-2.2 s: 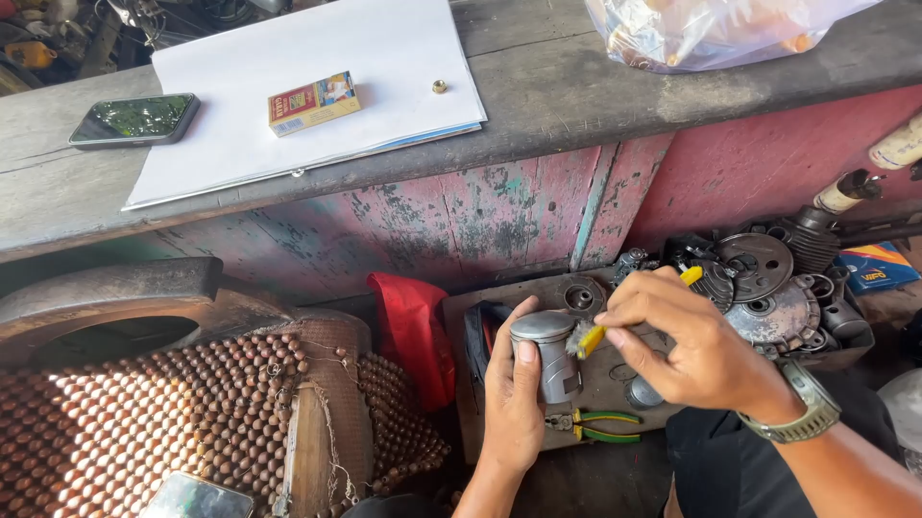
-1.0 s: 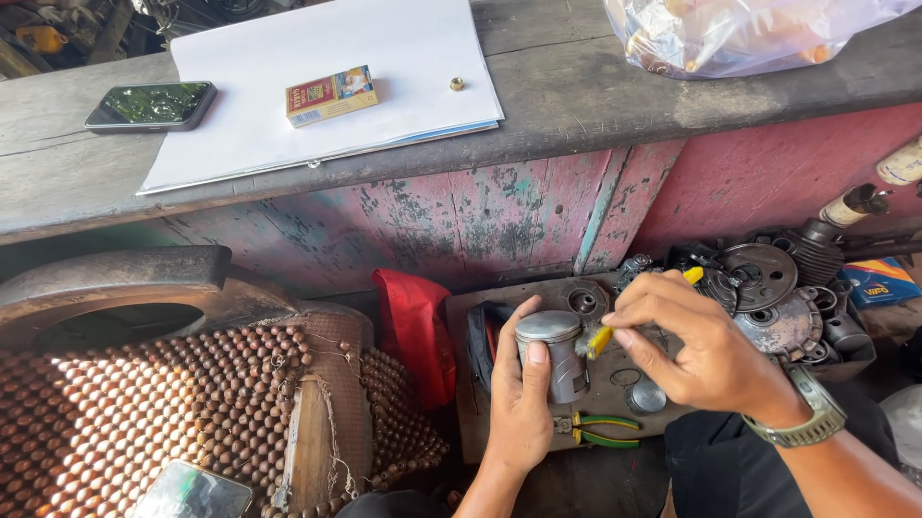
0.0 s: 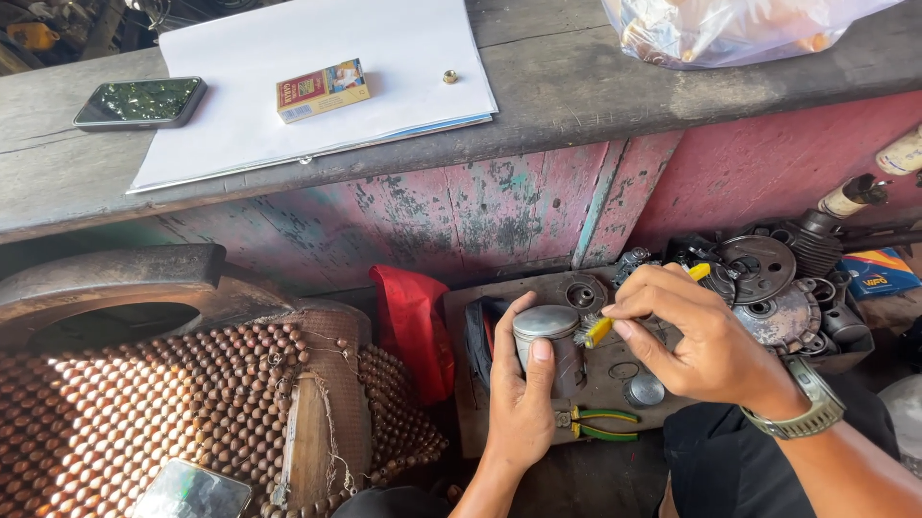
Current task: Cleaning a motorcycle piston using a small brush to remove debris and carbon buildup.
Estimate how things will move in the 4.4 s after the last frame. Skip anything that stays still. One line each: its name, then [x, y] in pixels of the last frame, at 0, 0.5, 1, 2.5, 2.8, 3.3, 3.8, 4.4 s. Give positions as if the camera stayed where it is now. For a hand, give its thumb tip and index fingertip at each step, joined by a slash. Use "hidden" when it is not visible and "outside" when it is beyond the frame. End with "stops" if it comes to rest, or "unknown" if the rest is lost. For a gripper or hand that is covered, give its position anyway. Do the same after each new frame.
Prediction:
silver motorcycle piston: [550, 348] [552, 342] [554, 333] [554, 335] [507, 355] [381, 387] [310, 377] [286, 397]
small yellow wire brush: [645, 302] [644, 309] [649, 304] [621, 318] [564, 334] [467, 347] [460, 428] [362, 508]
left hand: [539, 341]/[535, 297] [542, 347]/[532, 294] [568, 349]/[527, 289] [586, 366]/[507, 286] [555, 393]/[459, 301] [422, 399]/[343, 337] [332, 387]/[306, 332] [256, 447]/[294, 330]
right hand: [618, 326]/[607, 318] [612, 334]/[607, 326] [615, 324]/[611, 320] [608, 317]/[610, 313] [563, 340]/[562, 322] [480, 346]/[472, 327] [308, 366]/[293, 372] outside/[187, 456]

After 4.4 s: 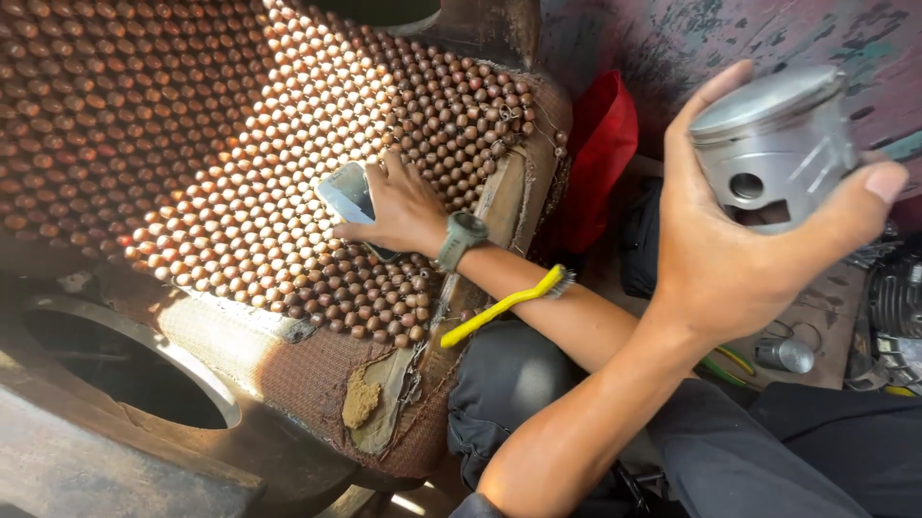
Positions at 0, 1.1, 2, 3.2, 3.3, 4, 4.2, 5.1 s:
silver motorcycle piston: [774, 148] [816, 198] [716, 429] [782, 435] [764, 431] [741, 416] [748, 426] outside
small yellow wire brush: [504, 305] [522, 316] [620, 329] [641, 398] [637, 406] [605, 473] [608, 483] [911, 373]
smartphone in a light case: [354, 204] [360, 199] [589, 136] [669, 243] [657, 253] [597, 273] [597, 275] [601, 267]
left hand: [881, 185]/[749, 69] [874, 283]/[788, 72] [686, 465]/[741, 384] [736, 421]/[788, 394] [715, 425]/[768, 392] [705, 439]/[752, 382] [713, 446]/[759, 394] outside
right hand: [332, 233]/[364, 169] [372, 255]/[386, 171] [571, 194]/[658, 121] [646, 279]/[707, 245] [637, 289]/[693, 254] [576, 301]/[623, 276] [573, 299]/[622, 279] outside

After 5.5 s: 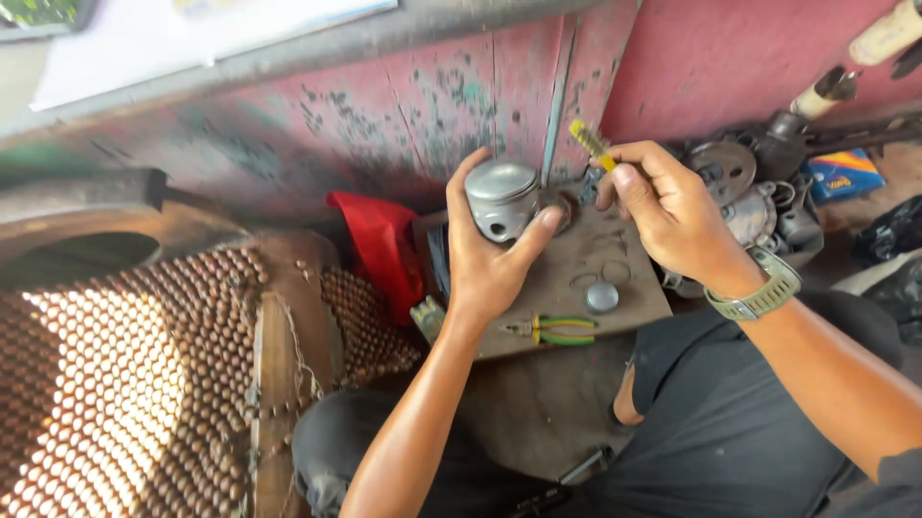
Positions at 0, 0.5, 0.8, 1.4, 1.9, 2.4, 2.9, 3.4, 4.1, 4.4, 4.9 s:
silver motorcycle piston: [503, 200] [489, 201] [508, 215] [512, 217] [477, 213] [467, 215] stops
small yellow wire brush: [605, 160] [560, 173] [570, 194] [590, 176] [539, 190] [546, 160] [553, 167] [537, 180] [542, 177] [543, 178] [547, 171]
left hand: [552, 214]/[489, 154] [487, 218]/[489, 161] [543, 234]/[508, 179] [550, 238]/[512, 180] [510, 231]/[472, 175] [505, 231]/[461, 176] [504, 227]/[464, 176] [502, 226]/[461, 175] stops
right hand: [620, 174]/[603, 165] [564, 184]/[554, 168] [574, 197]/[561, 200] [578, 185]/[575, 194] [511, 211]/[526, 213] [514, 178]/[523, 174] [518, 193]/[535, 191] [507, 204]/[526, 203] [509, 201]/[529, 200] stops

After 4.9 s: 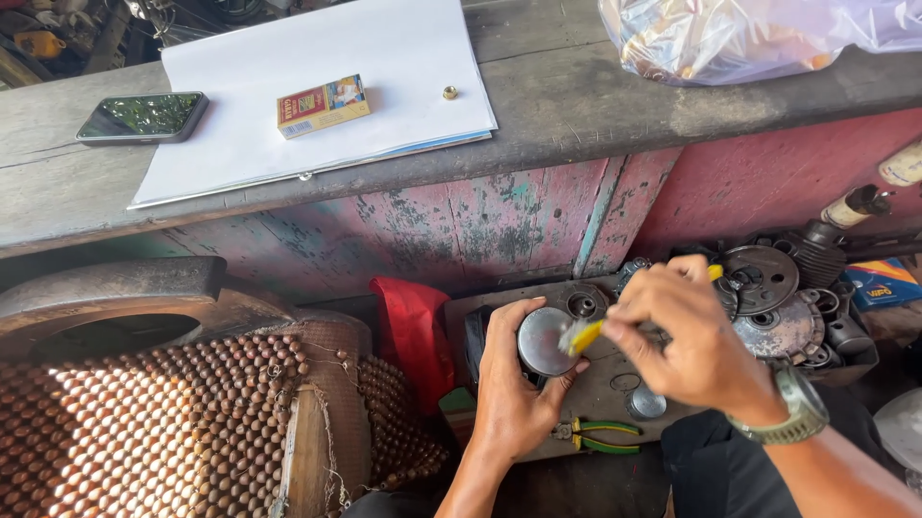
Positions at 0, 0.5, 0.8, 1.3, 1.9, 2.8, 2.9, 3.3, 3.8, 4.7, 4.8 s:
right hand: [603, 329]/[621, 328] [608, 315]/[626, 317] [609, 315]/[627, 314] [597, 338]/[617, 336] [604, 338]/[619, 338] [605, 337]/[620, 337] [615, 318]/[631, 322] [606, 332]/[622, 334] [616, 314]/[632, 318] [612, 321]/[631, 324] [607, 332]/[622, 333]

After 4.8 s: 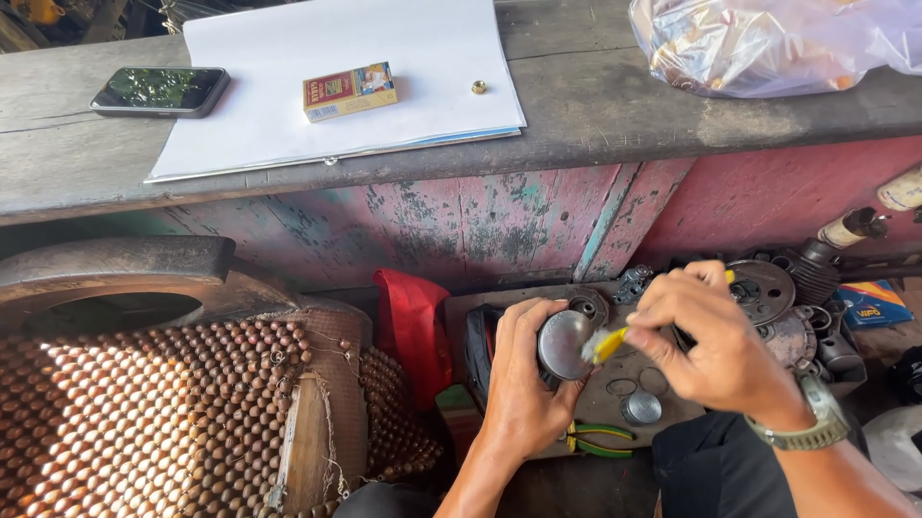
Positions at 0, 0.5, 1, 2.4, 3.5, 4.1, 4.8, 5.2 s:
silver motorcycle piston: [566, 347] [568, 346] [561, 336] [536, 295] [540, 354] [561, 358] stops
small yellow wire brush: [657, 314] [666, 306] [645, 313] [622, 256] [626, 317] [643, 312] [638, 320] [633, 327]
left hand: [595, 360]/[562, 305] [597, 361]/[565, 306] [578, 356]/[556, 297] [564, 309]/[531, 259] [553, 376]/[534, 313] [585, 371]/[556, 317] [584, 371]/[553, 317] [561, 381]/[554, 316]
right hand: [626, 333]/[642, 335] [633, 323]/[649, 326] [619, 333]/[631, 334] [600, 268]/[607, 275] [598, 340]/[607, 345] [613, 329]/[621, 334] [605, 344]/[614, 343] [603, 350]/[609, 349]

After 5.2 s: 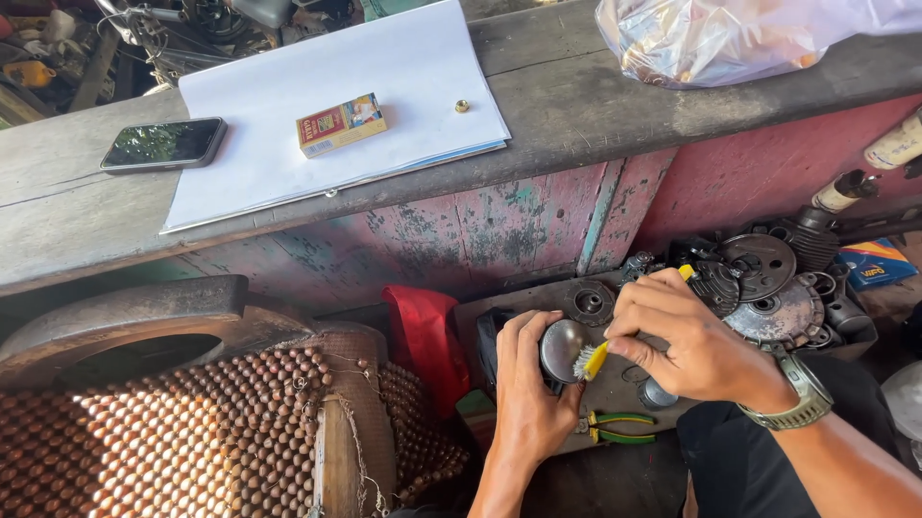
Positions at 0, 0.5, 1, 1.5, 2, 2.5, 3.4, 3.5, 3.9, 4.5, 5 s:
small yellow wire brush: [634, 318] [646, 299] [638, 318] [647, 298] [637, 319] [652, 300] [635, 324] [642, 310] [651, 301] [643, 323] [649, 308]
left hand: [571, 378]/[557, 316] [589, 366]/[555, 318] [573, 377]/[558, 317] [584, 370]/[556, 319] [573, 379]/[559, 318] [592, 366]/[560, 318] [570, 380]/[557, 319] [592, 367]/[556, 317] [591, 365]/[559, 318] [577, 377]/[558, 320] [591, 368]/[557, 320]
right hand: [608, 344]/[613, 342] [621, 318]/[624, 322] [610, 345]/[618, 344] [622, 317]/[625, 321] [610, 345]/[614, 340] [621, 320]/[627, 323] [609, 347]/[613, 346] [613, 333]/[621, 334] [623, 317]/[628, 324] [613, 350]/[620, 347] [618, 329]/[625, 332]

